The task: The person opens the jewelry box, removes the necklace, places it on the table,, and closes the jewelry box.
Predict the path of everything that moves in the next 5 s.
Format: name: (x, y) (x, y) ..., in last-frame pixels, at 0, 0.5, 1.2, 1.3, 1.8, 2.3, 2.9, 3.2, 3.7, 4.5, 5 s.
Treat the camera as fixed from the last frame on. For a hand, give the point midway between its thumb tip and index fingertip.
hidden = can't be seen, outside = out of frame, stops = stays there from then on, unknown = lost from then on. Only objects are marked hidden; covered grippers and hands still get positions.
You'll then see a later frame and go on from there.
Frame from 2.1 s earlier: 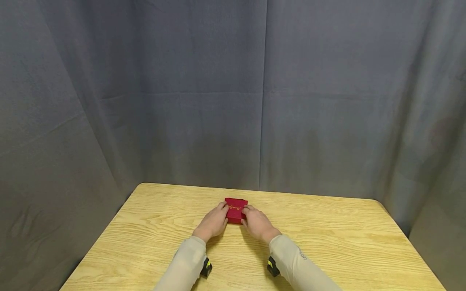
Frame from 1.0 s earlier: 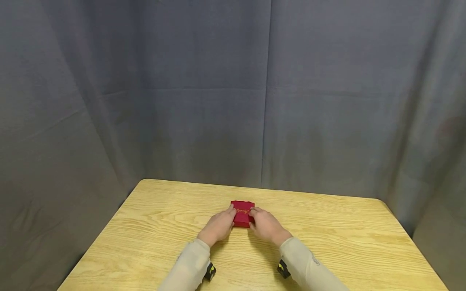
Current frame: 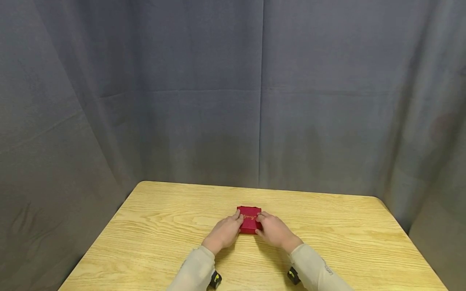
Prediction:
red jewelry box lid with gold lettering: (249, 217) (253, 221) (259, 225) (260, 226) (264, 228) (269, 232) stops
red jewelry box base: (248, 231) (252, 235) (258, 239) (259, 240) (263, 243) (268, 246) (270, 250) stops
left hand: (242, 218) (246, 221) (252, 225) (252, 226) (256, 228) (260, 232) (263, 235) (263, 235) (264, 237) (260, 229) (260, 231)
right hand: (256, 222) (259, 225) (265, 229) (266, 230) (270, 233) (274, 237) (277, 240) (277, 240) (276, 232) stops

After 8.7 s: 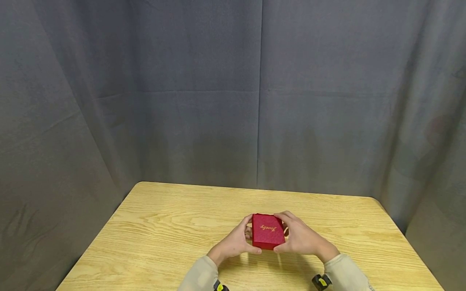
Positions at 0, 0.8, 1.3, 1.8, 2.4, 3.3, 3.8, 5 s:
red jewelry box lid with gold lettering: (268, 230) (267, 229) (267, 230) (268, 230) (268, 229) (270, 229) (275, 228) (283, 229)
red jewelry box base: (266, 247) (265, 248) (266, 248) (266, 249) (266, 249) (264, 246) (259, 237) (260, 234)
right hand: (270, 227) (269, 227) (269, 227) (270, 226) (269, 227) (272, 226) (276, 225) (284, 227)

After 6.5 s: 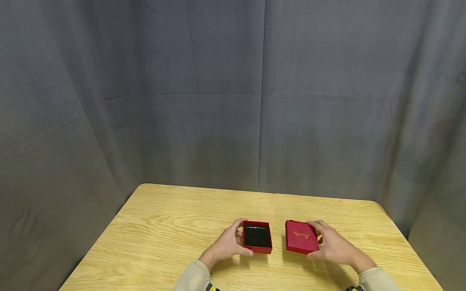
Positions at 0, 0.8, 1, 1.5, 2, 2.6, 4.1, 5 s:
red jewelry box lid with gold lettering: (301, 237) (317, 240) (320, 240) (328, 242) (331, 244) stops
red jewelry box base: (257, 238) (252, 240) (251, 240) (250, 240) stops
silver necklace on black pad: (256, 231) (251, 233) (250, 234) (249, 235) stops
left hand: (251, 229) (246, 231) (245, 231) (245, 232) (245, 233) (244, 232) (244, 236) (244, 236)
right hand: (302, 232) (315, 235) (318, 236) (324, 237) (329, 240) (331, 242) (332, 244) (304, 228)

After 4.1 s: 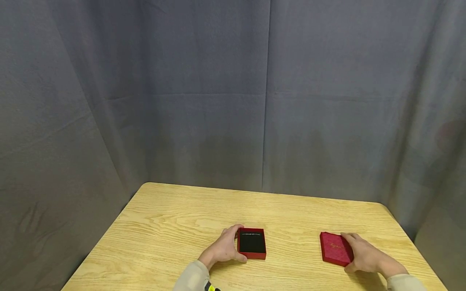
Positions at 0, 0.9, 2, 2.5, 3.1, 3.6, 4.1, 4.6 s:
right hand: (336, 245) (308, 229) (269, 232) (260, 233) (257, 236) (256, 235) (255, 234) (256, 231)

